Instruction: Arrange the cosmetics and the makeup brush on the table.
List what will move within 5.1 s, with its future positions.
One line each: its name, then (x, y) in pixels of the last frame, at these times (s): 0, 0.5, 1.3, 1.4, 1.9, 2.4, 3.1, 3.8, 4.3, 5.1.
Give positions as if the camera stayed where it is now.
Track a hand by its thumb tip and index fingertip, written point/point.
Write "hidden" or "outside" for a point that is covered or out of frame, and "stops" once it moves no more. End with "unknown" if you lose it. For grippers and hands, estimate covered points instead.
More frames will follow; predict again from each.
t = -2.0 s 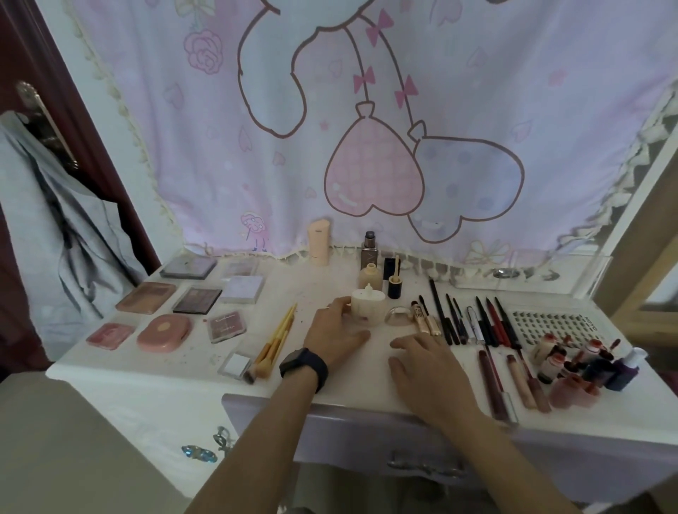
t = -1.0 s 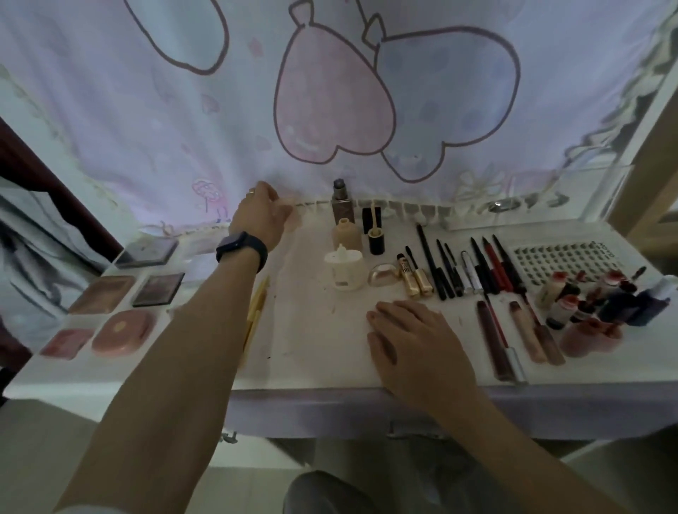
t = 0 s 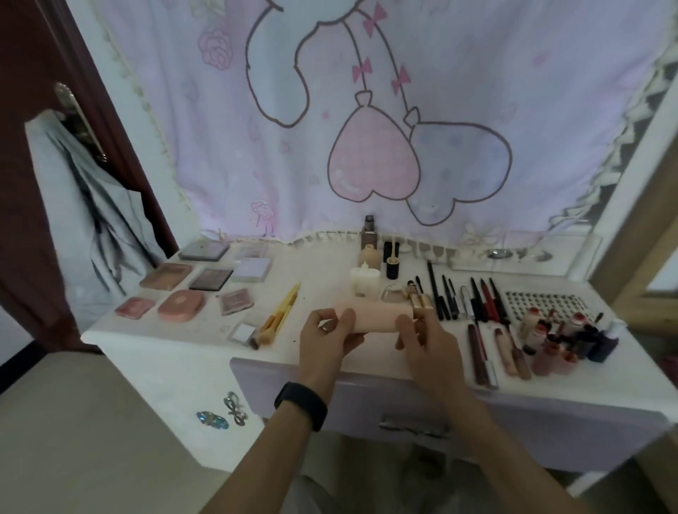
peach cosmetic tube: (371, 316) (386, 319) (364, 332) (363, 331) (364, 320) (368, 340) (364, 334) (365, 329) (359, 332) (359, 332)
peach tube cap: (406, 317) (417, 321) (399, 328) (399, 328) (402, 316) (396, 326) (392, 331) stops
pair of yellow makeup brushes: (276, 317) (276, 317) (276, 317) (276, 317) (276, 317) (276, 317) (276, 317) (276, 317) (294, 290) (315, 299)
left hand: (349, 311)/(340, 312) (387, 332)/(383, 306) (358, 313)/(363, 329) (356, 311)/(363, 326) (356, 306)/(357, 315) (362, 315)/(352, 314) (368, 333)/(351, 312) (373, 330)/(353, 309) (312, 314)/(305, 295) (311, 304)/(311, 299)
right hand: (400, 315)/(401, 316) (413, 315)/(407, 315) (395, 323)/(398, 322) (395, 323)/(399, 321) (401, 318)/(410, 300) (398, 329)/(396, 316) (397, 335)/(395, 316) (397, 336)/(396, 317) (397, 340)/(397, 318) (393, 343)/(393, 321)

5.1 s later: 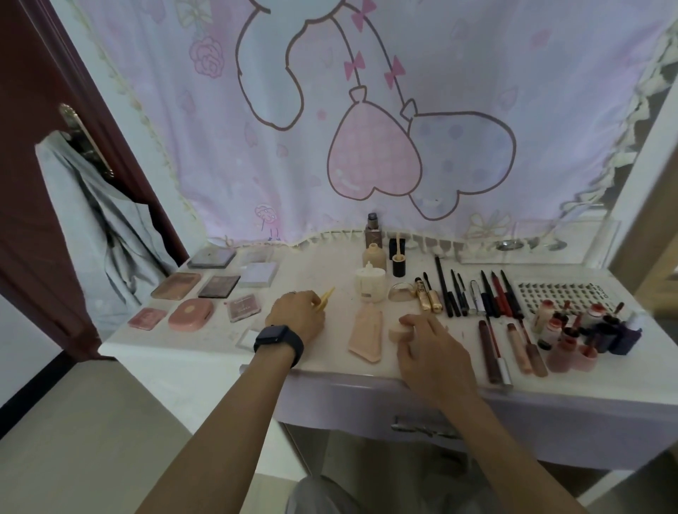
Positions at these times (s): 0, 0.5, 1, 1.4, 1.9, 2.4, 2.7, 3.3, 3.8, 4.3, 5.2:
pair of yellow makeup brushes: (322, 301) (323, 319) (323, 339) (324, 329) (335, 326) stops
thin yellow makeup brush: hidden hidden hidden hidden (333, 308) (298, 299) (302, 286) (318, 323) (339, 311) (339, 310) hidden
left hand: (317, 307)/(317, 302) (332, 299)/(332, 308) (337, 302)/(330, 301) (332, 301)/(320, 303) (341, 282)/(328, 299) (304, 287)/(322, 284) (308, 292)/(309, 296) (321, 328)/(316, 322) (346, 326)/(336, 317) (348, 321)/(337, 314) (262, 336)/(243, 335)
right hand: (402, 343)/(401, 321) (400, 343)/(400, 322) (401, 342)/(400, 320) (401, 341)/(401, 319) (401, 341)/(400, 321) (401, 342)/(401, 322) (401, 342)/(401, 322) (401, 342)/(401, 321) (402, 342)/(402, 322) (403, 341)/(400, 320) (386, 360)/(391, 358)

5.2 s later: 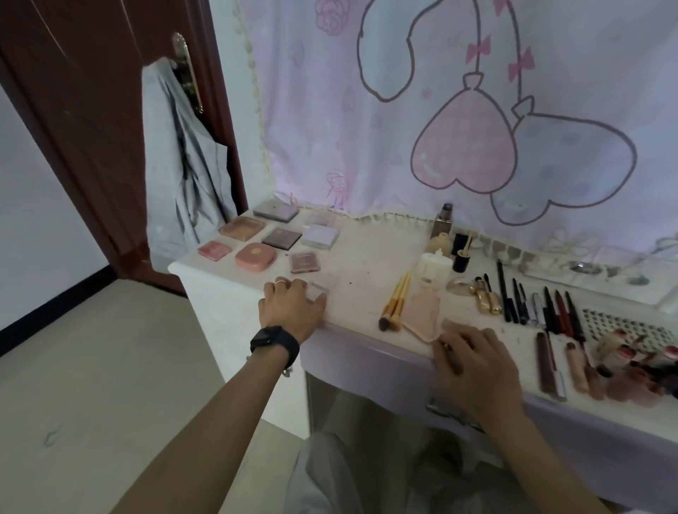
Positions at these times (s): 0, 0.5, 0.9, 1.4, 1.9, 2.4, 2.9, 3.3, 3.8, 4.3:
small white square compact: (315, 289) (364, 261) (397, 249) stops
clear-lidded eyeshadow palette: (304, 261) (304, 261) (304, 261) (304, 261) (317, 270) (331, 282) (425, 336) (443, 335) (453, 348) (433, 341)
left hand: (322, 292)/(303, 287) (374, 259)/(350, 264) (403, 248)/(379, 257) (407, 244)/(378, 247) (331, 264)/(313, 251) (344, 282)/(327, 272) (433, 360)/(426, 301) (463, 361)/(445, 303) (467, 378)/(455, 315) (444, 344)/(424, 304)
right hand: (441, 344)/(444, 344) (439, 345)/(443, 345) (438, 341)/(443, 343) (439, 342)/(443, 343) (441, 342)/(445, 340) (440, 345)/(444, 343) (446, 328)/(442, 322) (456, 349)/(438, 344) (459, 347)/(447, 342) (455, 329)/(434, 338)

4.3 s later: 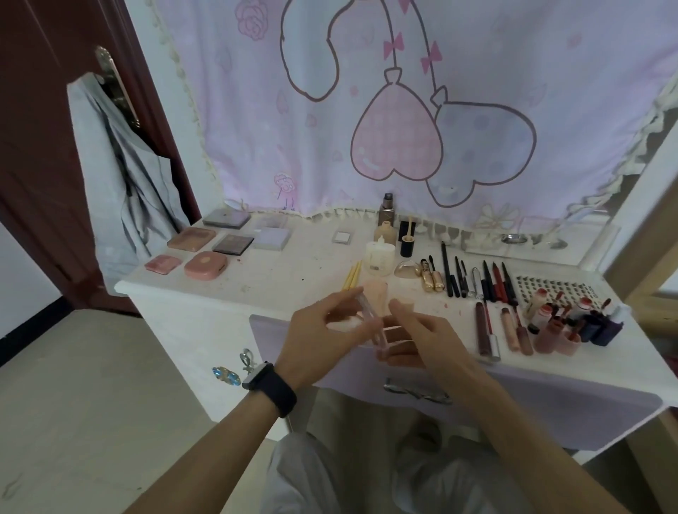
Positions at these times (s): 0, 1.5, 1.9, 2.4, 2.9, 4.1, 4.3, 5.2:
clear-lidded eyeshadow palette: (372, 321) (378, 320) (384, 322) (387, 328) (387, 324) (381, 313) (383, 308) (364, 295)
left hand: (377, 321)/(362, 287) (381, 312)/(387, 311) (385, 319)/(383, 297) (394, 320)/(394, 294) (393, 323)/(393, 284) (382, 306)/(382, 287) (387, 309)/(381, 278) (375, 311)/(354, 266)
right hand: (388, 306)/(376, 319) (373, 346)/(377, 299) (385, 326)/(380, 291) (385, 336)/(379, 294) (387, 337)/(381, 290) (381, 318)/(356, 280) (393, 295)/(378, 275) (400, 274)/(387, 273)

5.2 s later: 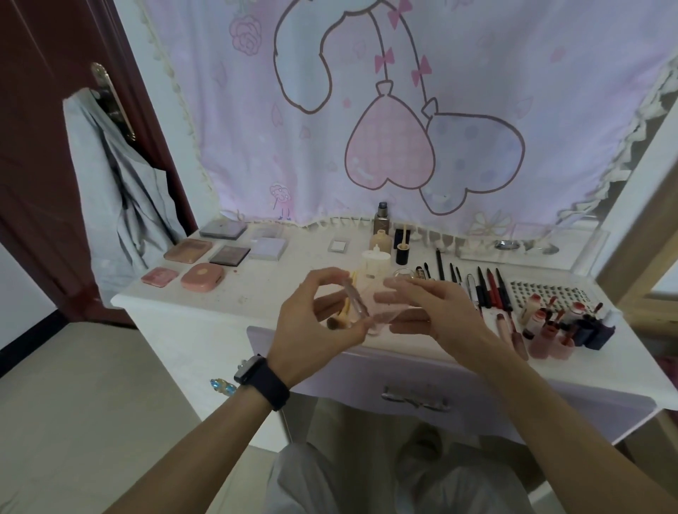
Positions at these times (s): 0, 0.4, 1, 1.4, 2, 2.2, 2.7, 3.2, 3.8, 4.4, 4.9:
clear-lidded eyeshadow palette: (360, 305) (332, 306) (328, 324) (297, 282) (318, 276) stops
round pink mirror compact: (202, 277) (202, 277) (202, 277) (202, 277) (202, 277) (202, 277) (202, 277) (202, 277) (203, 274) (248, 290) (347, 302)
left hand: (371, 322)/(350, 277) (347, 326)/(323, 279) (343, 342)/(330, 284) (311, 294)/(289, 268) (333, 280)/(314, 276) (337, 281)/(310, 271) (332, 271)/(306, 263) (235, 293)/(226, 278) (215, 280)/(191, 276) (244, 307)/(236, 274) (349, 312)/(329, 274)
right hand: (396, 284)/(383, 283) (368, 297)/(370, 279) (374, 293)/(364, 284) (415, 336)/(413, 318) (409, 335)/(418, 324) (410, 336)/(419, 324) (409, 336)/(417, 323) (346, 329)/(345, 311) (247, 320)/(255, 299) (273, 274)/(270, 284) (367, 305)/(351, 308)

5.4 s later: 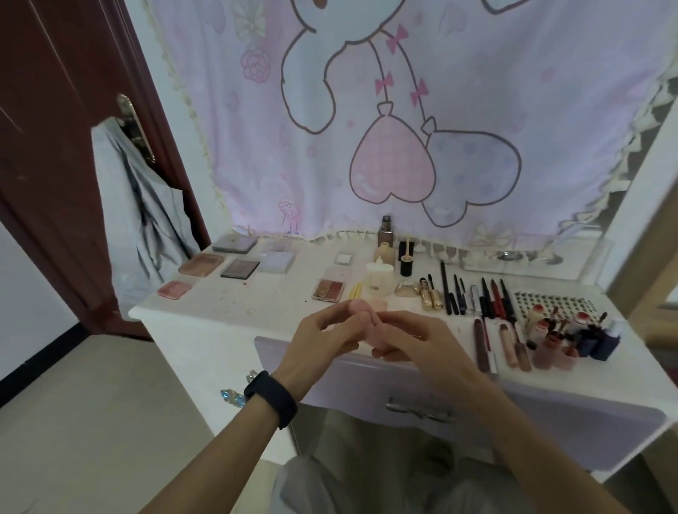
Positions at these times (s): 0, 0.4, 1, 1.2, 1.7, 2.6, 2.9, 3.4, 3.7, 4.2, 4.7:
round pink mirror compact: (366, 321) (373, 320) (371, 317) (381, 313) (371, 316) (359, 319) (351, 317) (348, 314) (348, 314) (333, 294) (333, 293)
left hand: (369, 314)/(372, 303) (375, 314)/(384, 307) (374, 311)/(386, 311) (375, 311)/(390, 321) (344, 302)/(361, 311) (356, 270)/(351, 298) (331, 278)/(334, 303) (332, 283)/(338, 312) (325, 283)/(332, 309) (337, 275)/(348, 306) (354, 297)/(340, 323)
right hand: (374, 320)/(366, 309) (388, 314)/(370, 298) (382, 308)/(366, 299) (402, 292)/(379, 302) (409, 292)/(389, 309) (360, 316)/(371, 322) (367, 319)/(364, 326) (356, 321)/(350, 326) (356, 317)/(353, 320) (338, 302)/(353, 305) (322, 324)/(341, 318)

